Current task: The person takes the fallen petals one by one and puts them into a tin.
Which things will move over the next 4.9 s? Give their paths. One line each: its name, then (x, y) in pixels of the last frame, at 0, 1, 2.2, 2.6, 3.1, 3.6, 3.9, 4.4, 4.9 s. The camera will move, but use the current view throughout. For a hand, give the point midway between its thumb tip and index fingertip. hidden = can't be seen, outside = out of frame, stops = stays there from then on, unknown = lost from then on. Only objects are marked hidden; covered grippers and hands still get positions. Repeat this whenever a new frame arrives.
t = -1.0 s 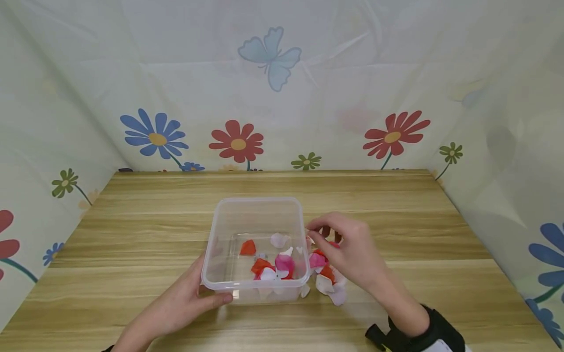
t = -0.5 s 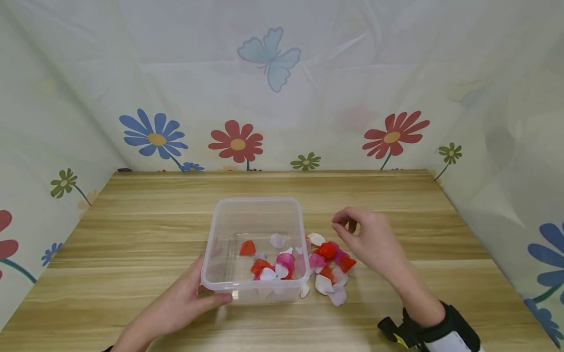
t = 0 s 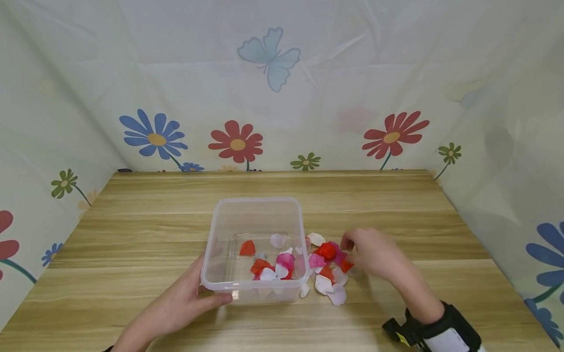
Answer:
small orange-red petal: (346, 265) (343, 258) (316, 232) (294, 246) (286, 258) (291, 273) stops
right hand: (347, 252) (351, 256) (321, 234) (302, 248) (299, 251) (316, 234) (323, 238) (329, 244) (331, 246)

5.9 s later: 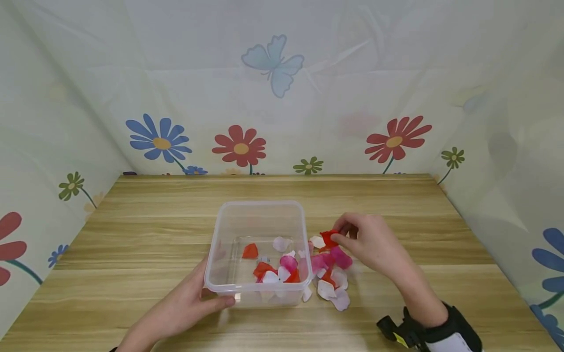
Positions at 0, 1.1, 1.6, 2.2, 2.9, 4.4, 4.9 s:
bright red petal: (330, 239) (333, 233) (308, 235) (287, 275) stops
thin orange-red petal: (324, 251) (324, 251) (324, 251) (327, 255) (330, 257) (330, 247) (317, 233)
right hand: (336, 236) (336, 231) (316, 235) (308, 239) (329, 253) (333, 243) (323, 231)

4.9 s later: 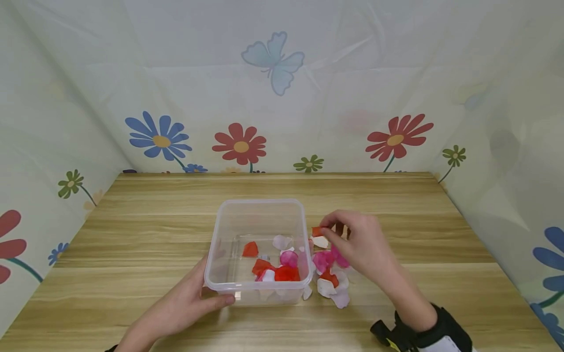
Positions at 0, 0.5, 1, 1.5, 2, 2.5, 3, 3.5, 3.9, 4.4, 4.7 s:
thin orange-red petal: (317, 232) (300, 246) (295, 260) hidden hidden hidden hidden hidden hidden hidden hidden
pink petal: (320, 261) (320, 261) (320, 261) (320, 261) (320, 261) (321, 264) (324, 260) (325, 236) (314, 231) (293, 253) (292, 258)
right hand: (323, 230) (308, 244) (300, 250) (321, 234) (322, 253) (321, 259) (329, 253) (333, 231) (326, 228) (304, 248) (303, 250)

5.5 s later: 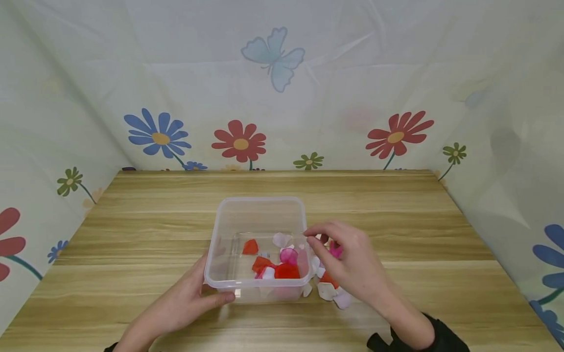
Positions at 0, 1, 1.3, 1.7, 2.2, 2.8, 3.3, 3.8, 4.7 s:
white petal: (326, 290) (326, 290) (324, 289) (328, 279) (328, 260) (320, 234) (297, 249) (276, 272) (276, 272)
right hand: (310, 239) (331, 285) (331, 280) (335, 271) (336, 255) (331, 234) (310, 250) (309, 251) (338, 284)

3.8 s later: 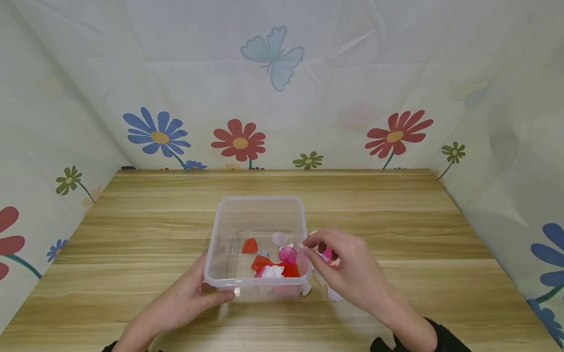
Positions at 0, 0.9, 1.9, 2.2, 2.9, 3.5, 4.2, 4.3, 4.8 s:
pale lilac petal: (335, 293) (335, 293) (334, 294) (336, 294) (344, 275) (349, 265) (338, 242) (333, 237) (301, 245)
right hand: (308, 250) (337, 283) (339, 281) (342, 280) (345, 265) (344, 243) (338, 234) (336, 232) (308, 241)

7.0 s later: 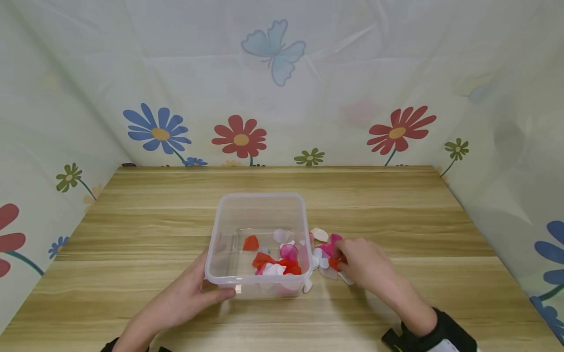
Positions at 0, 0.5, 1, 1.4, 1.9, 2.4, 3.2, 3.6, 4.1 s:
orange-red petal: (337, 262) (331, 243) (315, 230) (296, 245) (293, 258) (274, 262) stops
right hand: (341, 262) (335, 244) (321, 233) (302, 246) (302, 246) (328, 242) (354, 265) (356, 266) (358, 261)

